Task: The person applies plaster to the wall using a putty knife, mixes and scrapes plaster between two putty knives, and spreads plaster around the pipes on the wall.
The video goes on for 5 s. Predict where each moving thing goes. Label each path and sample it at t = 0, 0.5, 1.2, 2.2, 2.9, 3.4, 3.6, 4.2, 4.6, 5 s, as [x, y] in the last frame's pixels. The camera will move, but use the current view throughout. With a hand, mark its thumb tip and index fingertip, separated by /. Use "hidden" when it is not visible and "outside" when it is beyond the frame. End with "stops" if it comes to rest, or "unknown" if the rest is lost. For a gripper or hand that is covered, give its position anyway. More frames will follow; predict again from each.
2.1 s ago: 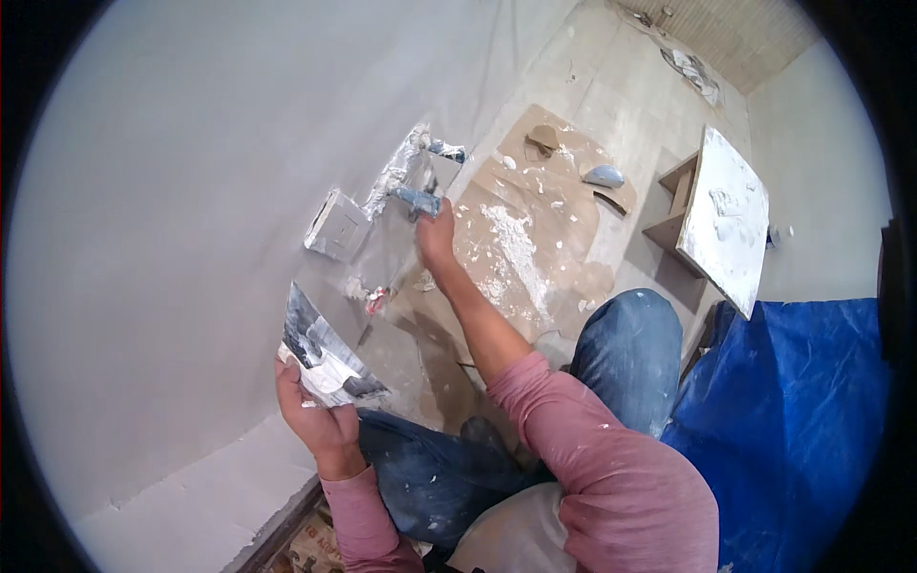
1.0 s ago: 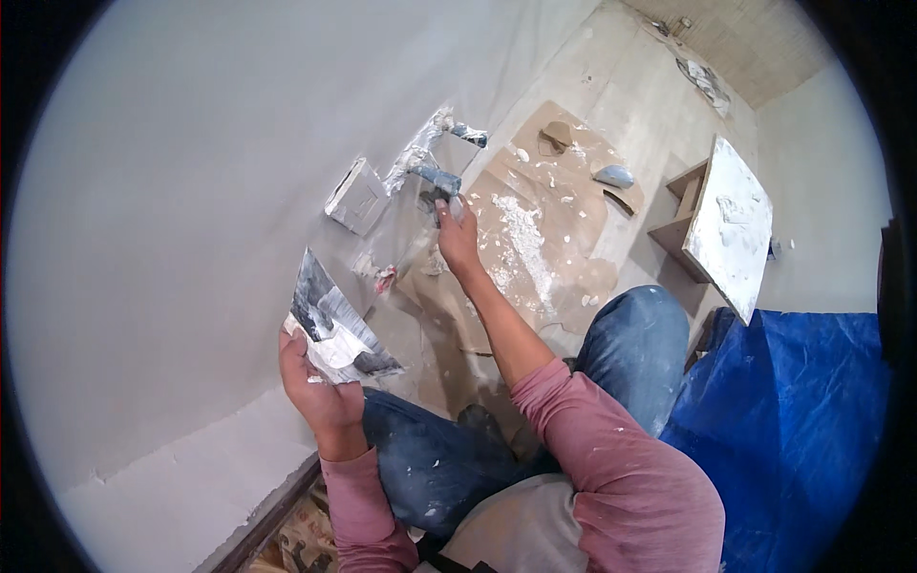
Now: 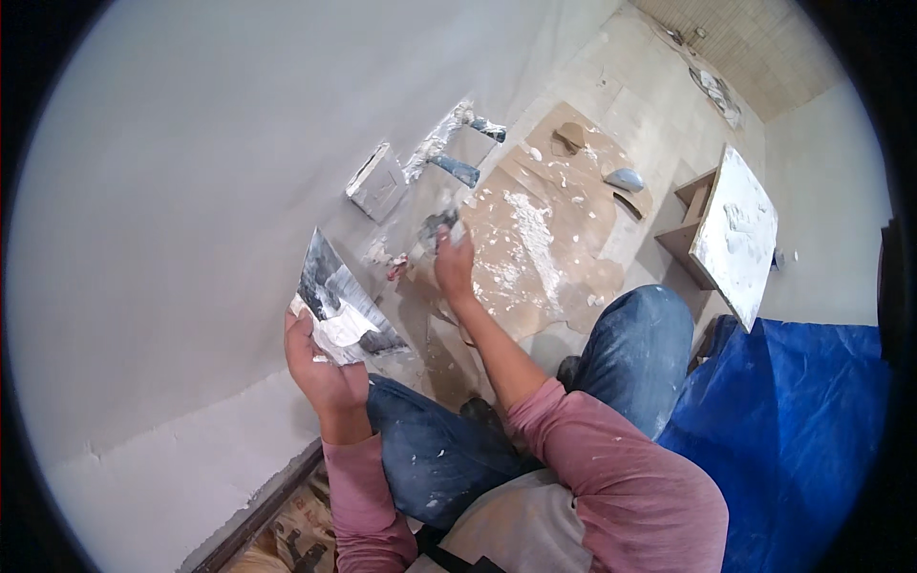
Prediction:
wide steel putty knife: [338, 305] [331, 303] [348, 299] [393, 302] [385, 321] [305, 317] [312, 316] [314, 315] [318, 312] [335, 307]
wide steel putty knife: [440, 228] [449, 188] [440, 248] [511, 294] [516, 237] [438, 243] [428, 243] [413, 245] [426, 207] [450, 230]
left hand: [301, 316]/[309, 282] [297, 316]/[302, 281] [305, 310]/[310, 284] [353, 310]/[360, 291] [341, 325]/[339, 300] [270, 331]/[271, 298] [271, 329]/[280, 304] [274, 329]/[282, 304] [275, 323]/[285, 298] [291, 314]/[298, 290]
right hand: [436, 226]/[442, 214] [446, 188]/[453, 182] [457, 250]/[453, 247] [524, 284]/[512, 272] [538, 254]/[522, 240] [458, 241]/[451, 238] [444, 244]/[435, 238] [428, 238]/[427, 232] [443, 210]/[437, 205] [462, 222]/[460, 221]

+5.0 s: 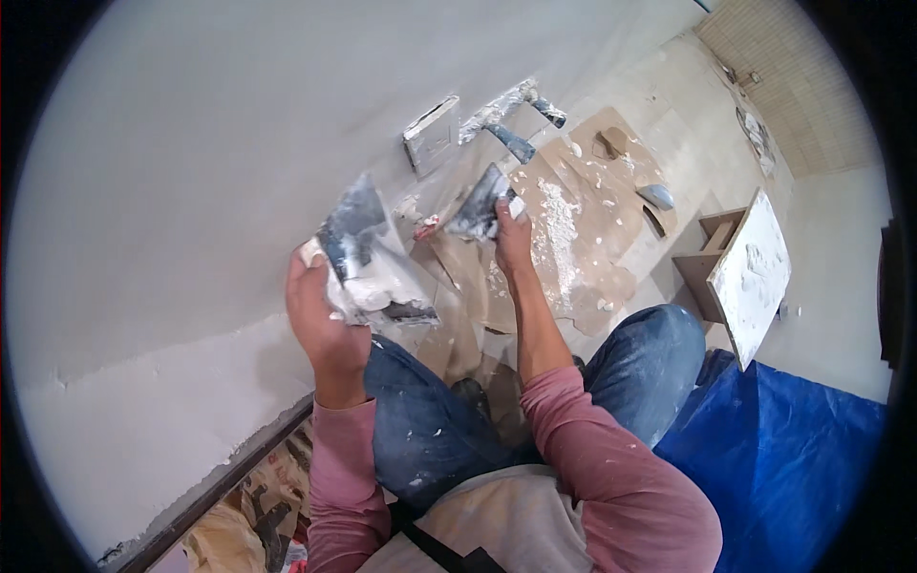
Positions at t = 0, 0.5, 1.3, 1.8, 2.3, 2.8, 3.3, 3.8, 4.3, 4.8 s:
wide steel putty knife: [367, 261] [453, 296] [395, 273] [383, 272] [393, 286] [353, 267] [358, 264] [351, 268] [350, 268] [369, 260]
wide steel putty knife: [481, 206] [501, 241] [458, 236] [489, 262] [448, 302] [472, 246] [469, 219] [442, 214] [442, 189] [462, 211]
left hand: [316, 260]/[329, 235] [409, 265]/[423, 255] [345, 257]/[357, 243] [338, 257]/[351, 238] [359, 264]/[377, 249] [306, 263]/[320, 234] [313, 257]/[327, 237] [307, 261]/[322, 240] [306, 260]/[320, 238] [319, 252]/[335, 231]
right hand: [495, 201]/[493, 199] [477, 221]/[444, 237] [509, 246]/[479, 228] [512, 275]/[486, 260] [492, 319]/[453, 300] [482, 261]/[471, 250] [484, 214]/[478, 208] [451, 209]/[449, 212] [449, 182]/[448, 184] [470, 204]/[466, 206]

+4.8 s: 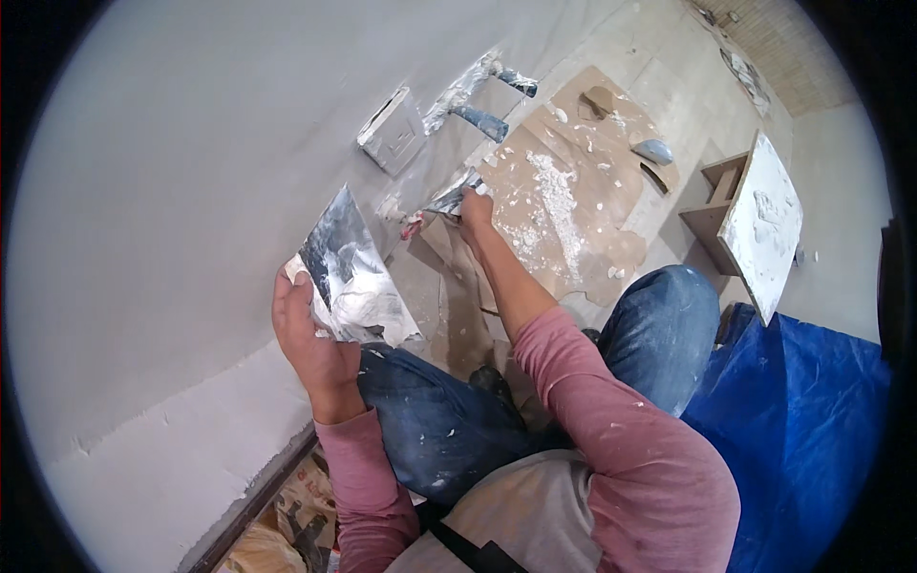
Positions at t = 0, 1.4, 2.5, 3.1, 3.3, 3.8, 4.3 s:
wide steel putty knife: [454, 196] [442, 200] [438, 199] [443, 179] [463, 187] [458, 174] [455, 197]
right hand: [460, 188]/[457, 190] [448, 194]/[455, 202] [440, 195]/[442, 202] [449, 173]/[445, 176] [470, 181]/[469, 185] [460, 165]/[463, 170] [458, 191]/[461, 193]

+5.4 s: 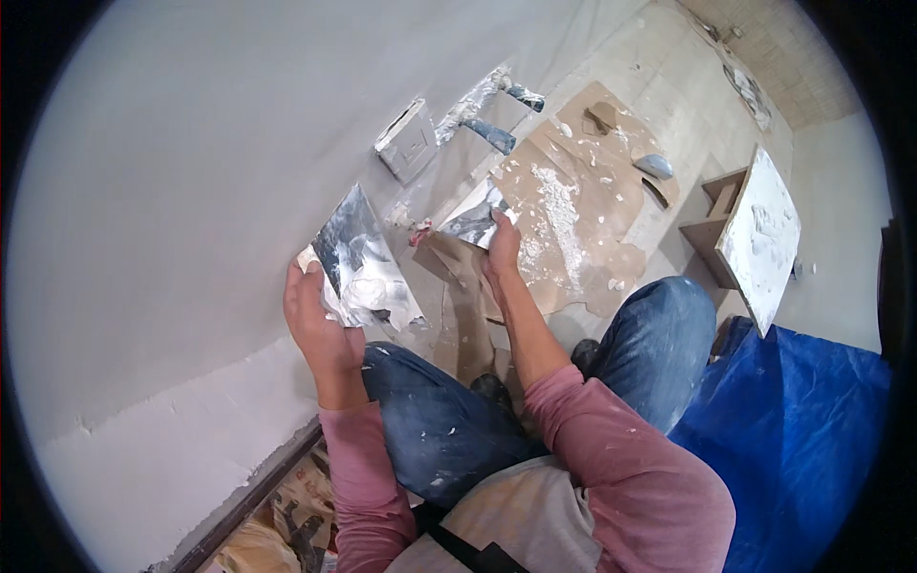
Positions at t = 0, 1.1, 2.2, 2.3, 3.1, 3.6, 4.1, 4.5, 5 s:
wide steel putty knife: [358, 265] [442, 247] [318, 301] [317, 297] [319, 303] [321, 300] [326, 300] stops
wide steel putty knife: [477, 216] [589, 216] [503, 203] [471, 198] [423, 193] [461, 190] [451, 169] [477, 182] [439, 189]
left hand: [311, 270]/[322, 243] [392, 250]/[393, 226] [274, 313]/[281, 281] [274, 309]/[278, 276] [276, 315]/[279, 277] [280, 308]/[281, 273] [283, 308]/[289, 275] [284, 305]/[290, 273] [289, 307]/[291, 267]
right hand: [490, 213]/[483, 207] [605, 216]/[587, 185] [499, 211]/[488, 202] [479, 203]/[472, 196] [434, 192]/[434, 185] [465, 191]/[460, 183] [455, 170]/[455, 164] [481, 179]/[478, 172] [455, 188]/[450, 180]

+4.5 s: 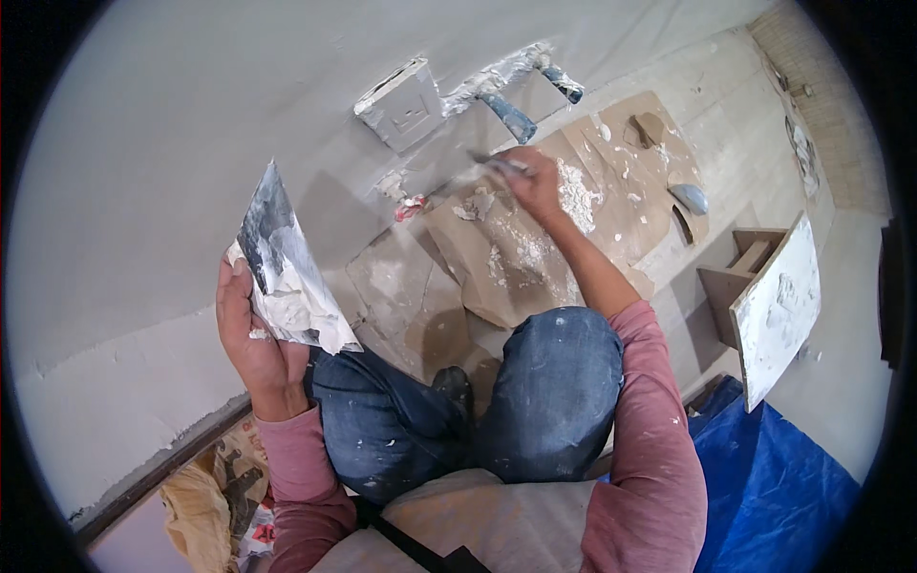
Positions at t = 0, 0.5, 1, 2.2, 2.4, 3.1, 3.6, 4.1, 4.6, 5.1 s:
wide steel putty knife: [284, 268] [289, 269] [291, 265] [293, 268] [298, 264] [300, 260] [314, 254] [451, 291] [370, 283] [369, 279]
wide steel putty knife: [499, 163] [456, 161] [444, 182] [450, 156] [511, 131] [445, 178] [502, 149] [582, 210] [517, 265] [477, 293]
left hand: [236, 269]/[251, 233] [240, 273]/[254, 227] [241, 270]/[255, 226] [242, 265]/[260, 230] [248, 268]/[265, 224] [250, 264]/[266, 223] [263, 250]/[281, 220] [391, 260]/[411, 235] [312, 260]/[333, 228] [307, 262]/[325, 245]
right hand: [503, 162]/[502, 153] [474, 164]/[470, 154] [464, 189]/[458, 179] [467, 159]/[463, 146] [522, 136]/[522, 125] [473, 176]/[470, 173] [511, 159]/[507, 149] [622, 155]/[546, 167] [513, 239]/[530, 226] [480, 288]/[506, 253]

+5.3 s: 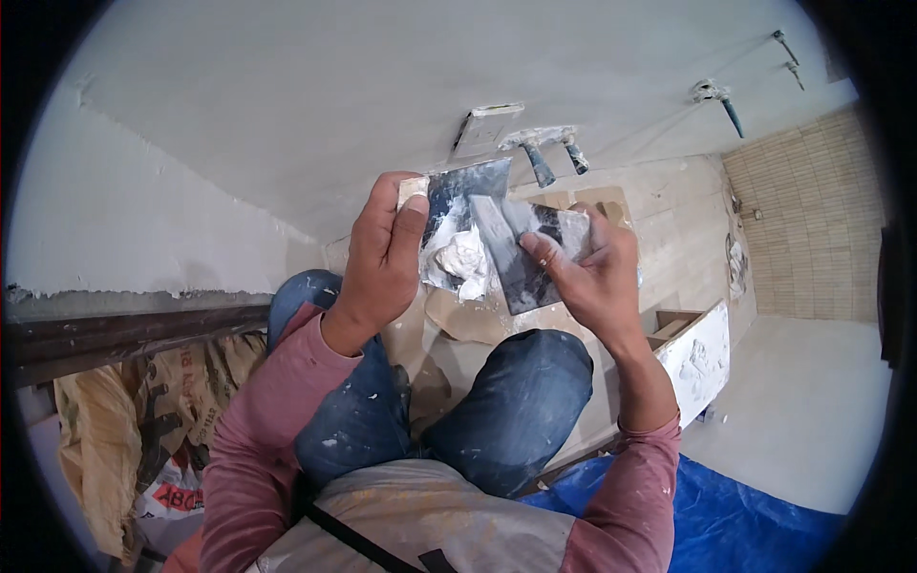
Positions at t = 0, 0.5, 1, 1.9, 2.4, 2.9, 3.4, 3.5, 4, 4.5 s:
wide steel putty knife: [458, 225] [426, 189] [439, 197] [454, 217] [421, 186] [421, 194] [495, 287] [478, 271] [423, 194] [468, 252]
wide steel putty knife: [521, 249] [500, 290] [522, 287] [528, 251] [523, 255] [534, 240] [543, 280] [526, 284] [538, 270] [571, 230]
left hand: [418, 198]/[432, 194] [380, 183]/[389, 172] [383, 202]/[394, 184] [415, 211]/[424, 200] [381, 210]/[385, 191] [372, 198]/[386, 180] [470, 237]/[495, 222] [446, 223]/[472, 210] [371, 188]/[384, 174] [430, 224]/[436, 207]
right hand: [535, 237]/[553, 229] [508, 301]/[527, 289] [531, 290]/[555, 283] [543, 248]/[563, 245] [538, 250]/[550, 261] [569, 222]/[554, 210] [578, 235]/[539, 220] [540, 252]/[520, 241] [549, 264]/[565, 254] [567, 241]/[593, 237]

